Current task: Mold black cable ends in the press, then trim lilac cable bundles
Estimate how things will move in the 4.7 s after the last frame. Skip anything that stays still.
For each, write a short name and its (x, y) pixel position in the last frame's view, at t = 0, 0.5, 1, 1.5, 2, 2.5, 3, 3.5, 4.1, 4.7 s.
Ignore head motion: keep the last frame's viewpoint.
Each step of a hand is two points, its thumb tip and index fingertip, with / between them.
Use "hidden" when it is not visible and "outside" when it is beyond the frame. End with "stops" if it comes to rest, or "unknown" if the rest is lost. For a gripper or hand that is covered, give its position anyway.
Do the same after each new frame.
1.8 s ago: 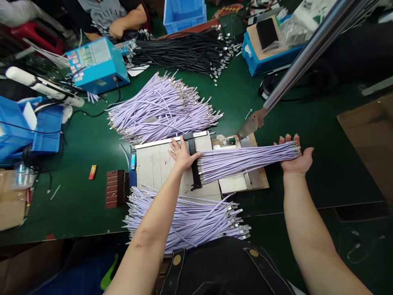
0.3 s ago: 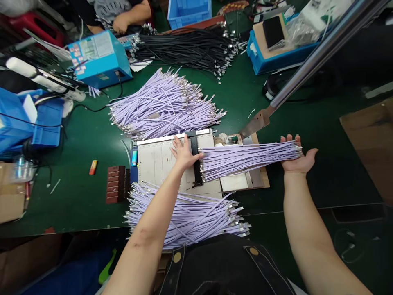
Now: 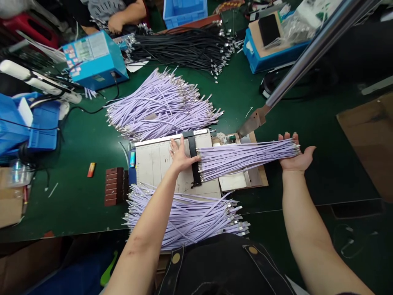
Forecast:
left hand: (200, 158)/(183, 137) (202, 164)/(185, 143) (201, 166)/(188, 141) (199, 164)/(183, 145) (202, 166)/(184, 147) (201, 172)/(187, 149) (198, 162)/(182, 149) (201, 165)/(183, 148) (196, 163)/(180, 147) (204, 175)/(188, 151)

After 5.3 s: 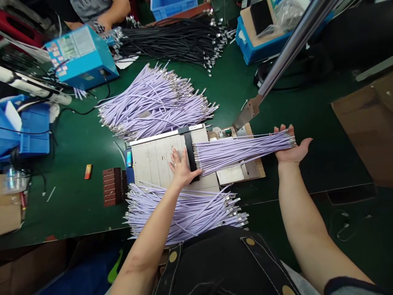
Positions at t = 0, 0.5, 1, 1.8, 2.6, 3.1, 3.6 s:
bundle of lilac cables: (245, 149) (244, 149) (244, 148) (245, 148) (233, 150) (234, 150) (234, 157)
guillotine cutter's long metal blade lever: (287, 56) (287, 56) (287, 56) (287, 56) (287, 56) (287, 56) (270, 216)
left hand: (201, 171)/(184, 149) (200, 171)/(184, 150) (200, 174)/(185, 153) (217, 161)/(200, 144) (218, 161)/(200, 143) (218, 163)/(199, 143) (220, 165)/(200, 145)
right hand: (312, 135)/(293, 127) (310, 136)/(292, 128) (311, 137)/(291, 128) (311, 136)/(293, 127) (228, 162)/(233, 146) (279, 90)/(301, 49) (322, 282)/(307, 267)

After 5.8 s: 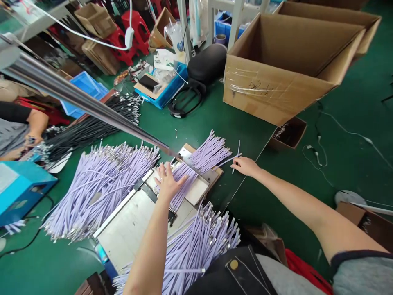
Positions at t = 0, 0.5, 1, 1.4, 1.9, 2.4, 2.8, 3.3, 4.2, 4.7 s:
bundle of lilac cables: (195, 166) (194, 165) (201, 170) (212, 177) (300, 38) hidden hidden hidden hidden hidden
bundle of lilac cables: hidden hidden hidden hidden hidden hidden hidden hidden (162, 272) outside
left hand: (185, 175)/(167, 164) (194, 185)/(177, 168) (196, 187)/(196, 187) (208, 162)/(208, 164) unknown
right hand: (233, 166)/(235, 166) (225, 160)/(217, 149) (215, 156)/(214, 157) (215, 178)/(202, 174) (275, 60)/(282, 42) (279, 64)/(283, 61) (182, 257)/(181, 240) (197, 274)/(186, 258) (167, 270)/(158, 262) (182, 264)/(186, 247)

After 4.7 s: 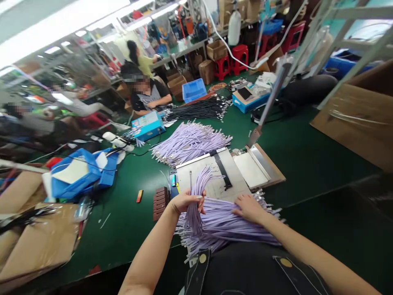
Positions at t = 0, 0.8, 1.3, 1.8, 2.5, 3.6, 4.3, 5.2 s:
bundle of lilac cables: (196, 202) (243, 167) (227, 155) (197, 174) (197, 165) (203, 169) (201, 169) (202, 164)
left hand: (200, 200)/(204, 195) (177, 193)/(192, 187) (232, 213)/(221, 188) unknown
right hand: (232, 210)/(236, 205) (227, 165)/(227, 155) (210, 162)/(212, 156) (181, 190)/(183, 185) (181, 181)/(181, 176) (191, 185)/(191, 175) (186, 177)/(187, 175) (183, 164)/(185, 161)

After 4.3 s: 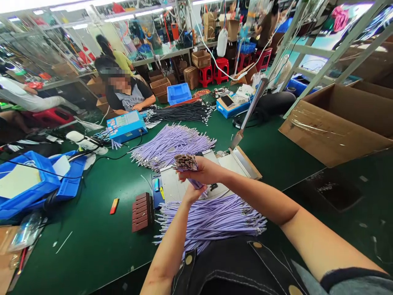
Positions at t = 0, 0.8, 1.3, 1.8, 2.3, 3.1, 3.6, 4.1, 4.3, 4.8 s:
bundle of lilac cables: (190, 170) (191, 165) (194, 168) (194, 166) (194, 166) (220, 155) (244, 157) (243, 159) (245, 159) (241, 157)
left hand: (208, 186)/(205, 180) (210, 187)/(209, 184) (208, 188)/(207, 185) (207, 190)/(195, 171) (210, 187)/(208, 184) (218, 180)/(224, 180) (214, 174)/(217, 179) (231, 173)/(219, 159) (233, 174)/(219, 160) (229, 174)/(216, 159)
right hand: (178, 177)/(179, 175) (175, 164)/(177, 161) (179, 171)/(182, 165) (177, 168)/(179, 165) (176, 168)/(178, 165) (211, 146)/(209, 143) (262, 145)/(261, 142) (260, 148)/(259, 146) (259, 148)/(258, 146) (262, 143)/(259, 143)

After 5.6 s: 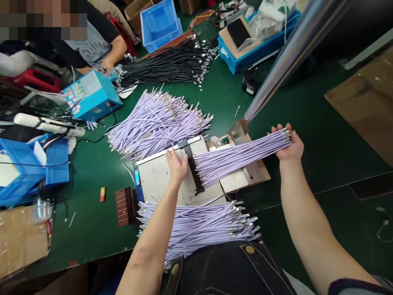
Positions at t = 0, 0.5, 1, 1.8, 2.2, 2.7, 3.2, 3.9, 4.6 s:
left hand: (186, 156)/(172, 148) (199, 156)/(180, 141) (197, 156)/(177, 141) (196, 167)/(174, 151) (196, 169)/(176, 151) (197, 167)/(176, 150) (196, 168)/(176, 150) (200, 171)/(181, 153) (201, 169)/(183, 152)
right hand: (294, 131)/(289, 126) (298, 131)/(287, 126) (301, 130)/(288, 125) (305, 131)/(287, 125) (307, 131)/(287, 124) stops

